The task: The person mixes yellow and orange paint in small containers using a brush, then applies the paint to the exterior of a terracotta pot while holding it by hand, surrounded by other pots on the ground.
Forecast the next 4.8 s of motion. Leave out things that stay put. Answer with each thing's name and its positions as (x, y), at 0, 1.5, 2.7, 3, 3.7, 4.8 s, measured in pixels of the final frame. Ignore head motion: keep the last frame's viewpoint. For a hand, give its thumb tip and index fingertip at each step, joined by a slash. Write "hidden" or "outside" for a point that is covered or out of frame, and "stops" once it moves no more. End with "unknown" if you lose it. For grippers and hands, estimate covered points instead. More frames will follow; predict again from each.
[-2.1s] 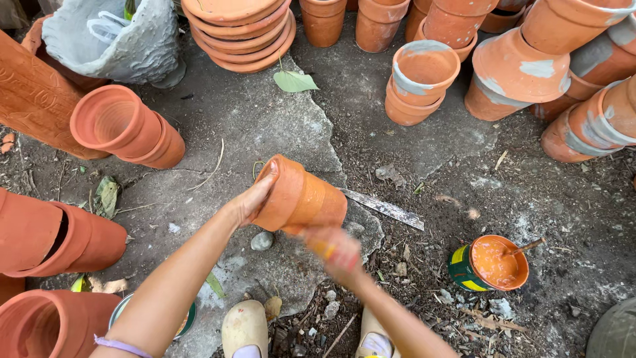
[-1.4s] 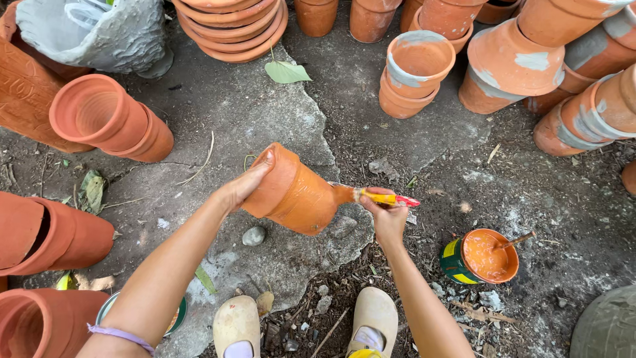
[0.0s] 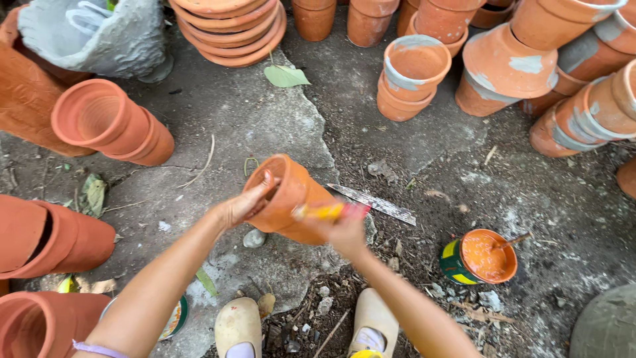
small terracotta pot: (291, 202) (295, 202) (291, 224) (290, 227) (293, 211) (291, 207)
yellow and red paintbrush: (320, 212) (287, 276) (359, 218) (339, 222) (301, 277) (310, 266)
left hand: (271, 172)/(290, 181) (254, 158)/(288, 174) (246, 174)/(289, 193) (249, 174)/(292, 193) (257, 170)/(296, 199) (245, 154)/(290, 178)
right hand: (308, 223)/(311, 210) (284, 270)/(279, 265) (348, 214)/(351, 206) (327, 222)/(331, 213) (300, 273)/(294, 269) (312, 264)/(302, 258)

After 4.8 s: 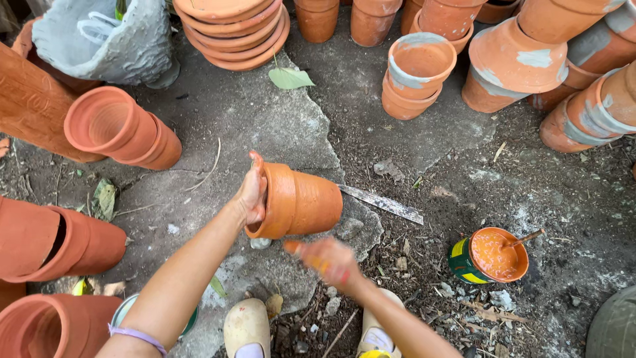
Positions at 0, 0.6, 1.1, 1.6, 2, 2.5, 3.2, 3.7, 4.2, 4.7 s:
small terracotta pot: (296, 202) (291, 200) (298, 212) (299, 210) (295, 211) (297, 213) (303, 218) (295, 211) (297, 203) (301, 223)
yellow and red paintbrush: (316, 261) (373, 198) (293, 286) (300, 273) (339, 211) (376, 196) (354, 199) (543, 240) (546, 251) (608, 310)
left hand: (251, 149)/(295, 173) (259, 155)/(298, 175) (260, 160)/(305, 187) (262, 163)/(303, 193) (261, 164)/(302, 193) (257, 163)/(295, 191) (282, 188)/(301, 201) (273, 174)/(297, 195) (285, 181)/(308, 193) (263, 167)/(300, 189)
right hand: (317, 259)/(308, 252) (359, 194)/(363, 187) (294, 271)/(285, 264) (297, 262)/(289, 255) (334, 214)/(332, 205) (360, 205)/(363, 196) (342, 203)/(347, 197) (517, 233)/(526, 228) (529, 245)/(537, 241) (589, 293)/(600, 292)

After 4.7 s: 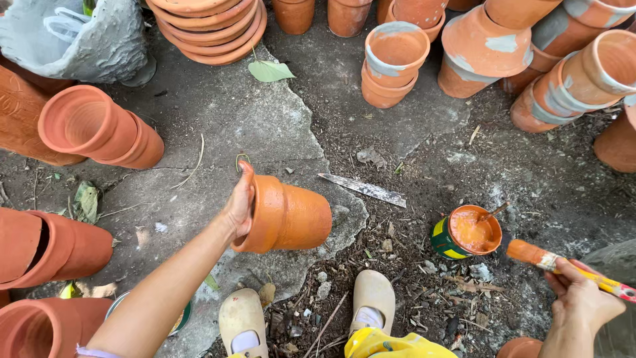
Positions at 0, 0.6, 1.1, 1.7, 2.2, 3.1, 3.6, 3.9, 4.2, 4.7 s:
small terracotta pot: (283, 216) (283, 221) (283, 220) (278, 238) (278, 216) (288, 218) (282, 221) (285, 222) (289, 233) (278, 206)
yellow and red paintbrush: (572, 271) (353, 207) (354, 209) (363, 212) (356, 192) (300, 282) (326, 191) (329, 195) (368, 205) (358, 193)
left hand: (240, 162)/(280, 183) (240, 171)/(276, 188) (255, 181)/(286, 201) (250, 189)/(279, 207) (246, 175)/(282, 195) (250, 180)/(283, 198) (249, 188)/(277, 204) (259, 183)/(288, 201) (244, 177)/(284, 197) (262, 174)/(284, 190)
right hand: (555, 258)/(565, 256) (343, 206)/(346, 200) (345, 209)/(347, 202) (348, 212)/(350, 206) (340, 193)/(344, 186) (301, 267)/(295, 269) (322, 192)/(326, 186) (325, 200)/(329, 194) (350, 203)/(354, 199) (343, 190)/(347, 185)

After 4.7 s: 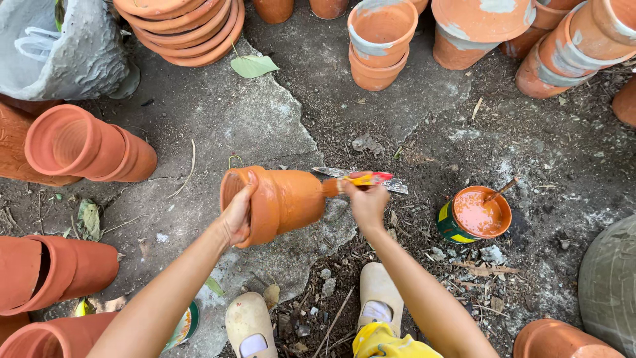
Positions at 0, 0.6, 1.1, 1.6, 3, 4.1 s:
small terracotta pot: (272, 204) (266, 200) (276, 205) (268, 204) (278, 208) (267, 176)
yellow and red paintbrush: (355, 183) (320, 192) (304, 155) (308, 181) (330, 183) (542, 214)
left hand: (251, 173)/(279, 186) (224, 157)/(269, 171) (233, 172)/(282, 198) (223, 171)/(266, 184) (222, 165)/(272, 174) (290, 211)/(300, 193)
right hand: (339, 181)/(343, 176) (312, 197)/(315, 191) (288, 173)/(291, 162) (294, 200)/(294, 188) (324, 185)/(330, 177) (520, 208)/(531, 203)

